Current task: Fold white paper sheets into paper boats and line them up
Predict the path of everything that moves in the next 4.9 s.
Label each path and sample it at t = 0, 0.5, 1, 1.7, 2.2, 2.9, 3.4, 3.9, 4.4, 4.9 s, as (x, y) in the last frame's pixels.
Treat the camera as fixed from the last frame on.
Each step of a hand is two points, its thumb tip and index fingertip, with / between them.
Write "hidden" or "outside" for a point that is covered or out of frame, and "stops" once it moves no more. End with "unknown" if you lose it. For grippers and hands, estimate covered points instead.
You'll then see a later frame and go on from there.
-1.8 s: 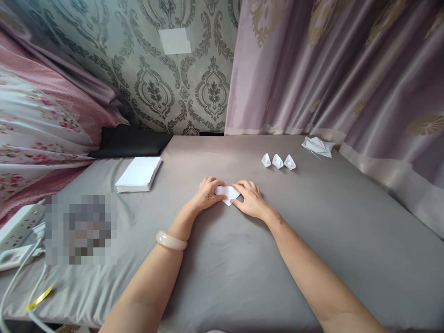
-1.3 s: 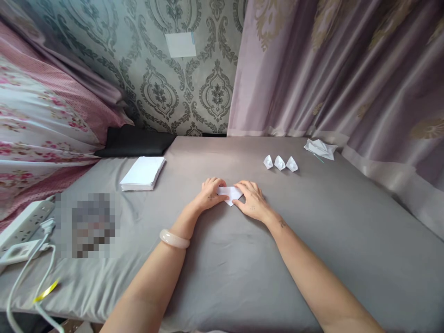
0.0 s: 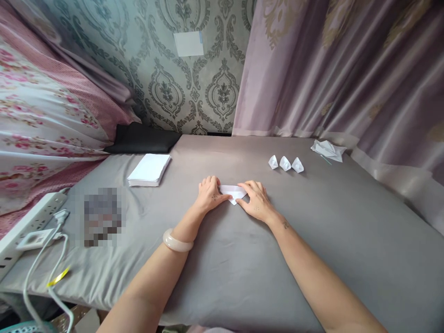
left hand: (231, 195)/(220, 187) (233, 196)/(234, 199) (233, 198)/(235, 202) (232, 204)/(233, 206) (232, 203)/(233, 204) (232, 202)/(234, 200) (227, 192)/(230, 187) (227, 191)/(227, 194) (223, 197)/(225, 200) (222, 204)/(225, 203)
right hand: (238, 199)/(237, 186) (238, 199)/(248, 192) (237, 199)/(247, 191) (241, 193)/(236, 186) (239, 193)/(235, 187) (240, 193)/(237, 192) (241, 192)/(238, 193) (245, 192)/(239, 196) (247, 198)/(242, 201) (241, 203)/(233, 194)

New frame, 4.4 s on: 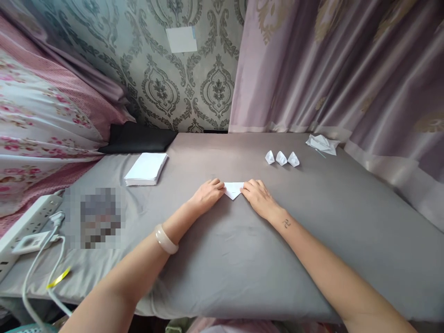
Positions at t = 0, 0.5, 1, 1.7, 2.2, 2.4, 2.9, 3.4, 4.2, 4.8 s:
left hand: (221, 193)/(224, 196) (221, 199)/(224, 198) (226, 186)/(220, 188) (229, 189)/(233, 186) (230, 186)/(233, 185) (231, 191)/(230, 192) (223, 192)/(223, 193) (220, 189)/(218, 194) (220, 191)/(217, 194) (228, 202)/(231, 203)
right hand: (245, 192)/(240, 196) (239, 197)/(231, 189) (239, 188)/(242, 192) (241, 191)/(237, 187) (245, 185)/(241, 187) (243, 189)/(240, 193) (241, 192)/(239, 195) (241, 189)/(244, 196) (241, 189)/(245, 195) (230, 204)/(227, 193)

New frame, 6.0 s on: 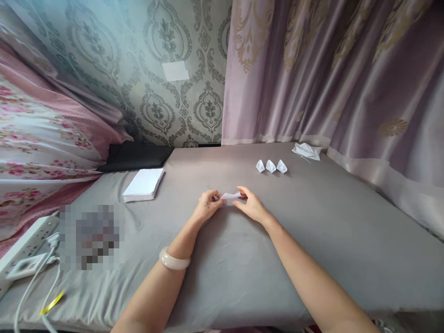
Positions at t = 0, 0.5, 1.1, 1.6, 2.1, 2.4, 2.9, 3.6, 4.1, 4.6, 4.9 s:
folded white paper sheet: (231, 196) (240, 194) (235, 192) (233, 195) (235, 199) (236, 196) (235, 206) (237, 207) (235, 208) (230, 209) (224, 209)
left hand: (225, 200)/(221, 201) (232, 204)/(237, 195) (232, 195)/(230, 192) (231, 192)/(229, 194) (233, 193)/(231, 195) (237, 197)/(232, 197) (236, 195)/(232, 196) (233, 193)/(236, 196) (229, 192)/(230, 195) (228, 191)/(227, 193) (227, 190)/(226, 195)
right hand: (233, 201)/(235, 188) (240, 190)/(237, 188) (240, 191)/(243, 188) (238, 193)/(237, 195) (239, 194)/(236, 193) (238, 196)/(236, 196) (235, 197)/(235, 192) (238, 195)/(234, 196) (238, 198)/(228, 194) (236, 203)/(227, 198) (235, 205)/(225, 204)

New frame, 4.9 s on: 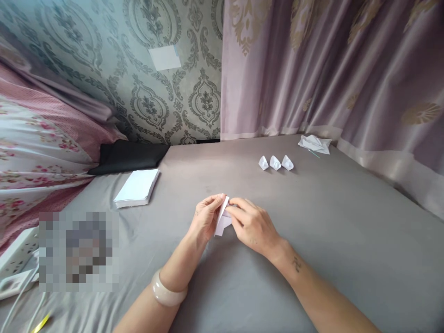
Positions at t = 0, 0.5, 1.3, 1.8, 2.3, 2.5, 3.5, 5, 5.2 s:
folded white paper sheet: (223, 217) (231, 217) (229, 213) (236, 218) (231, 218) (233, 217) (236, 221) (232, 187) (238, 187)
left hand: (227, 195)/(226, 200) (232, 199)/(233, 202) (229, 197)/(229, 203) (234, 201)/(235, 206) (230, 199)/(234, 201) (232, 200)/(234, 200) (235, 202)/(235, 204) (233, 200)/(232, 210) (238, 202)/(236, 213)
right hand: (237, 212)/(225, 211) (235, 204)/(229, 204) (232, 209)/(228, 206) (238, 198)/(239, 198) (237, 204)/(229, 199) (236, 202)/(232, 198) (235, 203)/(233, 207) (237, 197)/(230, 203) (234, 200)/(234, 207)

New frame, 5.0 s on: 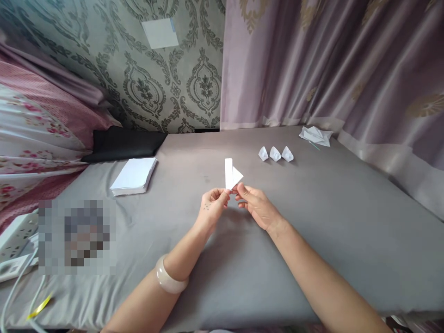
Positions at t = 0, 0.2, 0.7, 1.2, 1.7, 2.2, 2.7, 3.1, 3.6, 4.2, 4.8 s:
folded white paper sheet: (232, 176) (238, 177) (228, 181) (228, 183) (231, 183) (235, 185) (237, 188) (238, 190) (238, 193) (237, 201) (235, 205)
left hand: (233, 189)/(231, 199) (238, 191)/(235, 202) (224, 183)/(225, 181) (224, 182)/(228, 184) (229, 184)/(234, 184) (235, 188)/(239, 183) (239, 191)/(244, 186) (239, 192)/(245, 189) (240, 193)/(245, 190) (238, 191)/(238, 190) (232, 187)/(233, 188)
right hand: (237, 186)/(229, 193) (235, 189)/(233, 196) (232, 193)/(231, 201) (229, 196)/(229, 203) (244, 188)/(239, 185) (240, 190)/(235, 183) (241, 189)/(238, 190) (242, 188)/(236, 190) (241, 188)/(236, 190) (241, 190)/(236, 194) (234, 191)/(232, 190)

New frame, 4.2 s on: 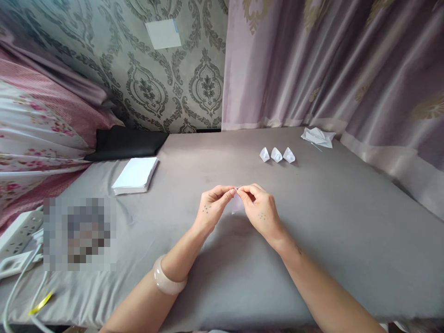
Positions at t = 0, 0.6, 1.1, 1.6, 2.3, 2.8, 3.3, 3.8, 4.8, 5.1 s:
folded white paper sheet: (237, 202) (235, 206) (238, 207) (232, 211) (230, 208) (232, 212) (233, 205) (241, 196) (232, 194) (225, 189)
left hand: (238, 192)/(238, 191) (232, 187)/(233, 188) (232, 189)/(233, 195) (230, 192)/(230, 196) (232, 188)/(229, 194) (231, 190)/(229, 196) (228, 184)/(230, 193) (238, 192)/(241, 195) (229, 195)/(227, 195) (226, 191)/(226, 184)
right hand: (241, 191)/(237, 194) (235, 191)/(232, 191) (235, 191)/(234, 192) (237, 196)/(230, 198) (234, 192)/(229, 193) (231, 193)/(230, 198) (231, 190)/(232, 193) (242, 184)/(241, 186) (236, 199)/(231, 185) (233, 194)/(227, 194)

